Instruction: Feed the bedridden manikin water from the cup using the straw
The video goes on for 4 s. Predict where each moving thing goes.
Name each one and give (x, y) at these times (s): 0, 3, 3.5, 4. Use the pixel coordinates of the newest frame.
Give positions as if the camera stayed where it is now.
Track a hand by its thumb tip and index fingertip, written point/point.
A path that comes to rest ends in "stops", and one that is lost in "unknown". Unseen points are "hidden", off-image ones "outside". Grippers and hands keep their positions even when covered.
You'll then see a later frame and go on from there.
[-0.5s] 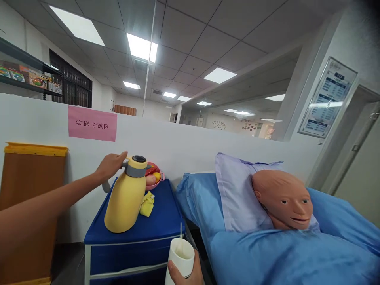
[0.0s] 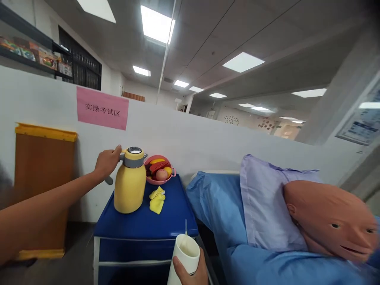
white cup with straw: (184, 260) outside outside outside
yellow cloth: (157, 200) hidden hidden (290, 280)
right hand: (177, 255)/(187, 247) outside outside outside/(378, 278)

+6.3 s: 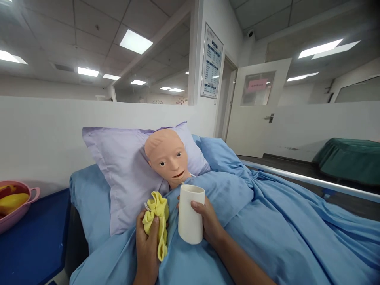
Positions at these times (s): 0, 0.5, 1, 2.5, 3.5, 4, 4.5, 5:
white cup with straw: (191, 214) (192, 214) (192, 214) (188, 216) (202, 205) stops
yellow cloth: (157, 221) (157, 222) (157, 222) (157, 221) (187, 179) (196, 176) (191, 182) (186, 184)
left hand: (157, 214)/(149, 209) (158, 214)/(152, 210) (158, 215)/(152, 211) (157, 216)/(152, 212) (185, 190)/(192, 185) (187, 188)/(197, 183) (183, 193)/(193, 187) (184, 197)/(189, 193)
right hand: (190, 202)/(183, 196) (192, 202)/(184, 196) (191, 202)/(184, 197) (184, 209)/(183, 196) (203, 191)/(203, 184) (201, 191)/(200, 184) (199, 193)/(199, 184) (198, 193)/(199, 183)

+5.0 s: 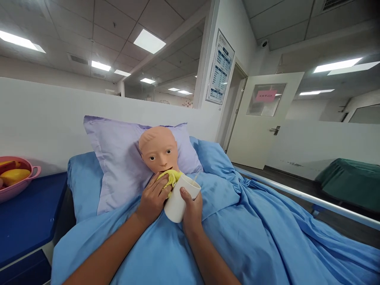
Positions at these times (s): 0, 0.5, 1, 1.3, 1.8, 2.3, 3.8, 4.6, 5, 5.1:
white cup with straw: (180, 199) (179, 199) (180, 198) (178, 199) (174, 203) (170, 205) stops
yellow cloth: (171, 178) (171, 178) (176, 172) (171, 180) (143, 195) (147, 198) (146, 202) stops
left hand: (168, 190)/(173, 186) (168, 186)/(173, 184) (171, 182)/(177, 178) (163, 189)/(171, 186) (138, 192)/(134, 189) (142, 194)/(141, 191) (143, 197)/(142, 196) stops
right hand: (181, 187)/(184, 179) (179, 187)/(183, 181) (180, 187)/(183, 181) (177, 189)/(182, 182) (169, 196)/(174, 186) (163, 200)/(168, 189) stops

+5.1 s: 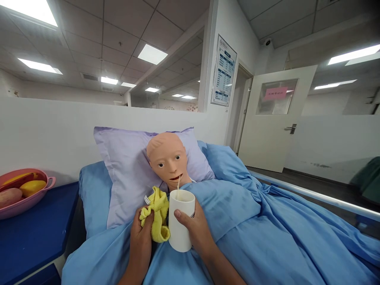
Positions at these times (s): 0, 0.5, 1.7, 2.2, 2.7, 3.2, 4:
white cup with straw: (181, 220) (181, 220) (185, 218) (192, 216) stops
yellow cloth: (157, 214) (157, 214) (159, 215) (161, 198) (186, 182) (188, 183) (185, 186)
left hand: (153, 208)/(151, 206) (153, 209)/(151, 207) (156, 213)/(153, 205) (160, 208)/(162, 195) (178, 197)/(187, 186) (181, 195)/(189, 185) (177, 197)/(186, 188)
right hand: (174, 209)/(176, 198) (174, 209)/(177, 197) (181, 205)/(181, 197) (188, 204)/(192, 195) (190, 201)/(193, 192) (190, 201)/(192, 190) (187, 201)/(191, 190)

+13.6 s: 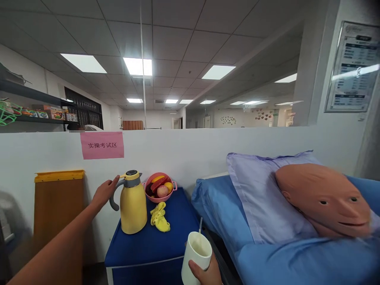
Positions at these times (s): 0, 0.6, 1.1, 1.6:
yellow thermos jug: (133, 204) (137, 215) (144, 236) outside
white cup with straw: (196, 258) outside outside outside
right hand: (190, 256)/(195, 238) outside/(217, 274) outside outside

